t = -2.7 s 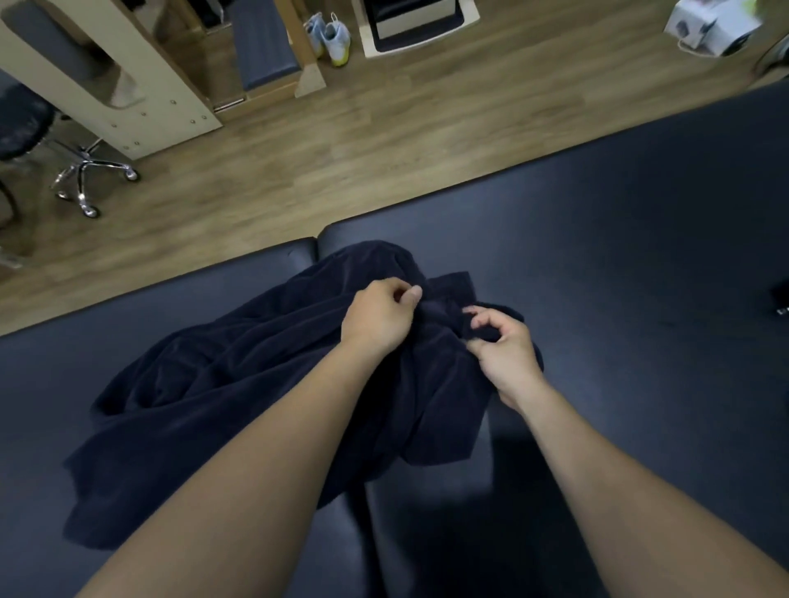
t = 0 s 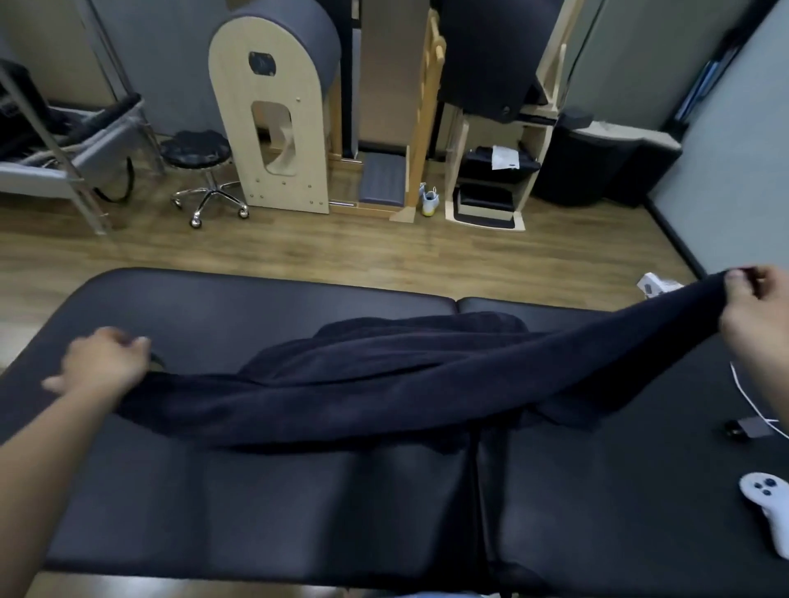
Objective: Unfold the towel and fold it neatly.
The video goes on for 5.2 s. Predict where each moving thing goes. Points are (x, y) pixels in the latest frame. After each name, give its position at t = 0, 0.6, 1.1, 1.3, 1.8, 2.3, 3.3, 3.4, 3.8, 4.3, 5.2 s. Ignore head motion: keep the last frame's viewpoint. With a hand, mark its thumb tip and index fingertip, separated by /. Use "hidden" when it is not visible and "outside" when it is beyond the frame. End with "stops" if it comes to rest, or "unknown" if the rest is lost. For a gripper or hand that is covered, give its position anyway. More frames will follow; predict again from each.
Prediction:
dark navy towel with white logo: (413, 382) (435, 362) (457, 341) (467, 332) (551, 295) (608, 289) (705, 161) (711, 137) hidden hidden (569, 305)

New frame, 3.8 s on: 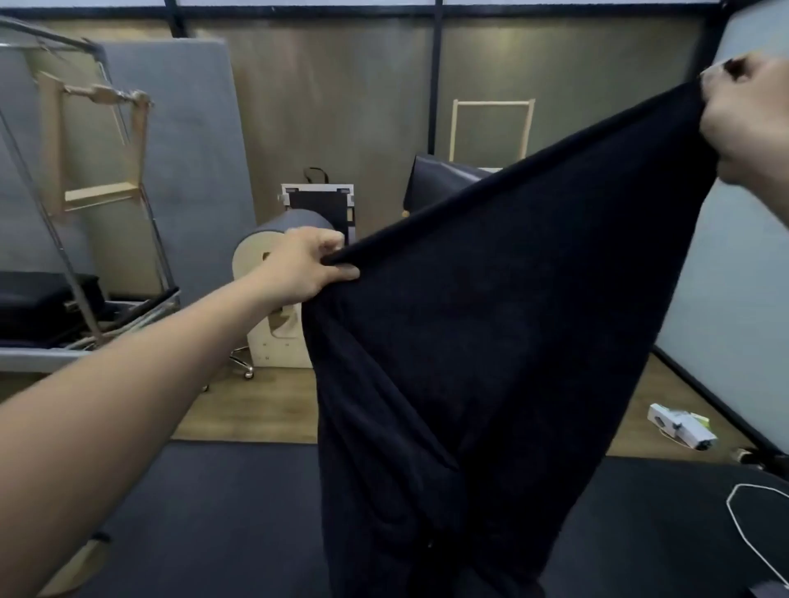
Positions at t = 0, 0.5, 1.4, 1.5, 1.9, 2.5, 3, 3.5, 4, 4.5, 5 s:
dark navy towel with white logo: hidden hidden (418, 460) (419, 457) (437, 454) (469, 439) (472, 445) (437, 429) (422, 454) (434, 452) (432, 451)

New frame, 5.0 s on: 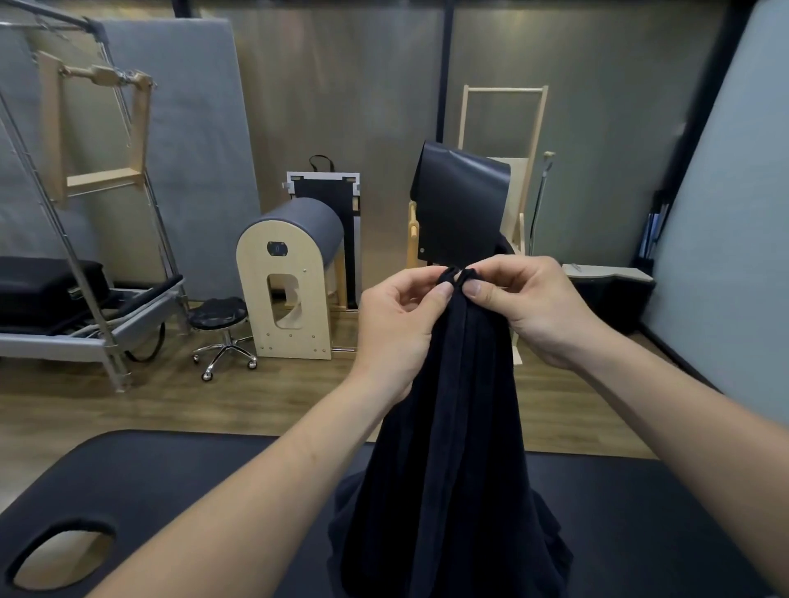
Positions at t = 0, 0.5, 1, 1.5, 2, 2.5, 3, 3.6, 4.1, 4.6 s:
dark navy towel with white logo: (450, 462) (445, 465) (477, 390) (459, 380) (505, 456) (515, 481) (521, 470) (500, 450) (493, 408) (485, 408)
left hand: (445, 289)/(449, 272) (443, 302)/(434, 280) (307, 362)/(313, 361) (287, 263)/(276, 245) (332, 494)/(332, 490) outside/(473, 566) (447, 587)/(451, 578) (313, 436)/(331, 434) (349, 432)/(321, 388) (313, 386)/(311, 382)
right hand: (462, 286)/(454, 282) (454, 266)/(446, 281) (607, 165)/(590, 184) (646, 216)/(630, 235) (592, 235)/(587, 254) (574, 285)/(563, 298) (580, 274)/(568, 282) (620, 244)/(605, 259) (598, 216)/(584, 227) (593, 208)/(578, 215)

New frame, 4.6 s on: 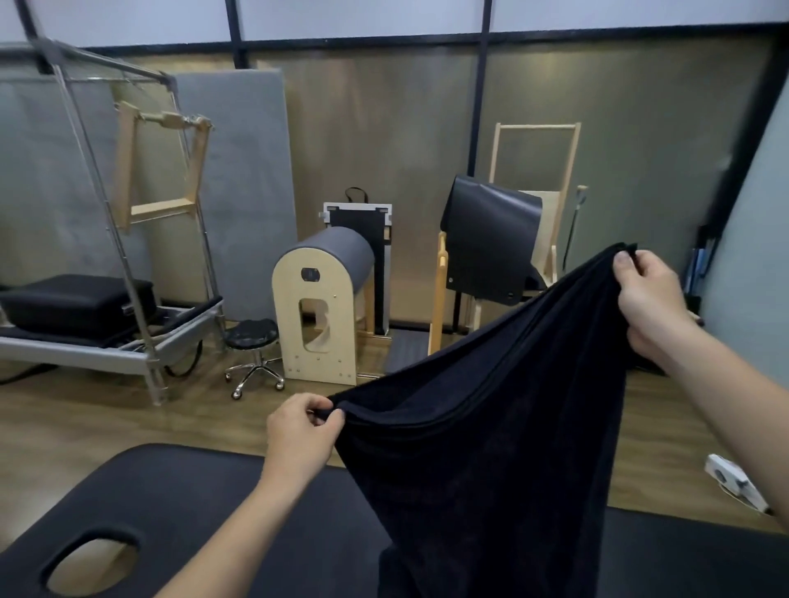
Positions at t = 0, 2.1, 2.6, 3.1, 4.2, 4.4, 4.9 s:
dark navy towel with white logo: (505, 450) (479, 293) (456, 419) outside outside outside outside
left hand: (335, 415)/(334, 411) (304, 93)/(320, 105) unknown
right hand: (620, 251)/(605, 257) (714, 109)/(728, 95) unknown

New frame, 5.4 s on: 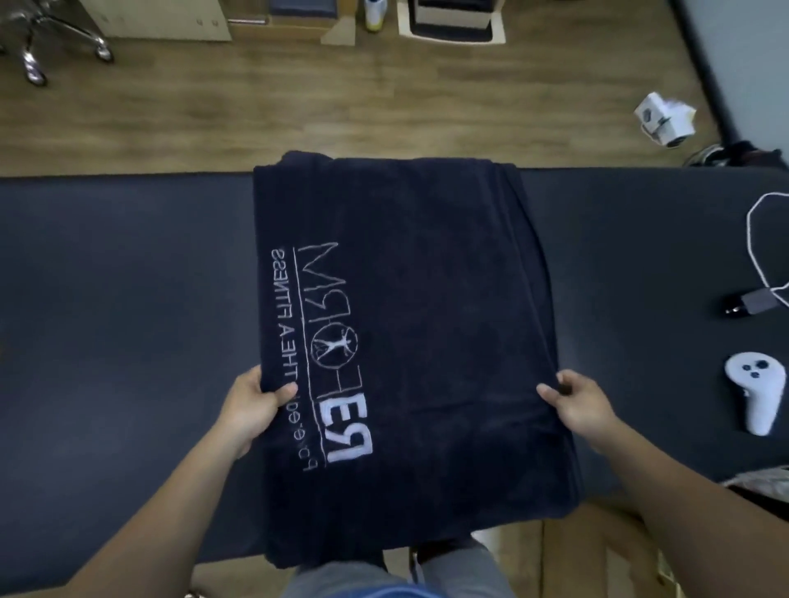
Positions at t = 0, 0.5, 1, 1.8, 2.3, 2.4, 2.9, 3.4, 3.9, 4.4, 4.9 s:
dark navy towel with white logo: (413, 358) (415, 348) (422, 357) (441, 328) (442, 330) (455, 327) (436, 326) (438, 310) (454, 303) (459, 278) (439, 283)
left hand: (294, 386)/(295, 370) (301, 376)/(302, 372) (300, 324)/(289, 324) (412, 211)/(412, 218) (442, 212)/(417, 183) (441, 212)/(413, 150) (398, 217)/(424, 195) (434, 181)/(436, 160) (490, 178)/(497, 166) (452, 144)/(441, 154) (384, 137)/(395, 124)
right hand: (539, 386)/(546, 397) (520, 359)/(532, 358) (494, 284)/(510, 279) (470, 337)/(474, 322) (521, 265)/(517, 261) (509, 245)/(497, 246) (487, 227)/(481, 219) (503, 235)/(513, 193) (517, 189)/(524, 203) (441, 185)/(428, 170) (448, 197)/(444, 191)

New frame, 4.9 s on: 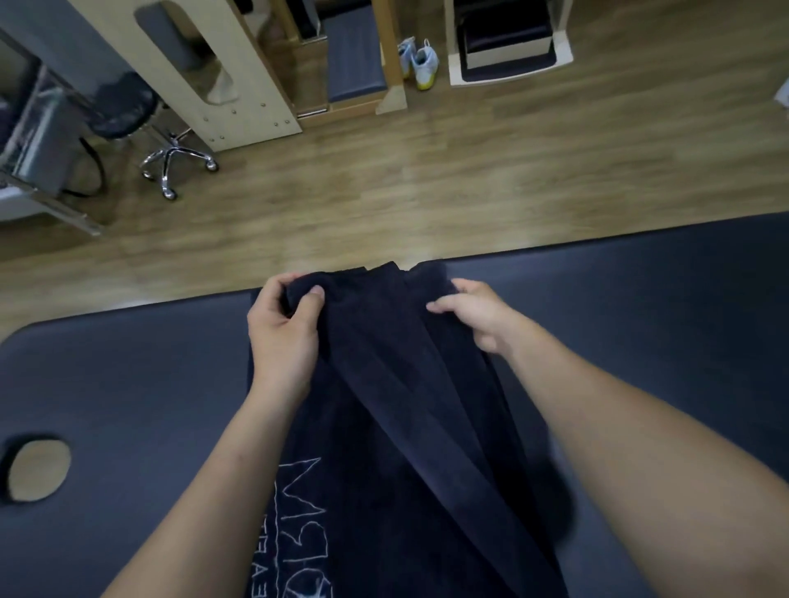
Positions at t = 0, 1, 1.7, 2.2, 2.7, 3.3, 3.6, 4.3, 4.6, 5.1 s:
dark navy towel with white logo: (388, 444) (322, 506) (330, 514) (359, 493) (418, 464) (443, 422) (445, 415) (439, 425) (435, 451) (441, 468)
left hand: (314, 287)/(316, 278) (209, 445)/(210, 431) (174, 464)/(196, 436) (171, 427)/(205, 386) (361, 289)/(375, 282) (482, 263)/(500, 239) (501, 231)/(503, 227) (515, 221)/(521, 215) (522, 216)/(525, 209) (511, 204)/(515, 207)
right hand: (430, 311)/(428, 302) (291, 460)/(307, 373) (353, 343)/(360, 344) (406, 383)/(426, 338) (567, 306)/(555, 279) (520, 235)/(519, 228) (512, 222)/(517, 220) (514, 217)/(523, 207) (525, 266)/(526, 270) (537, 572)/(540, 569)

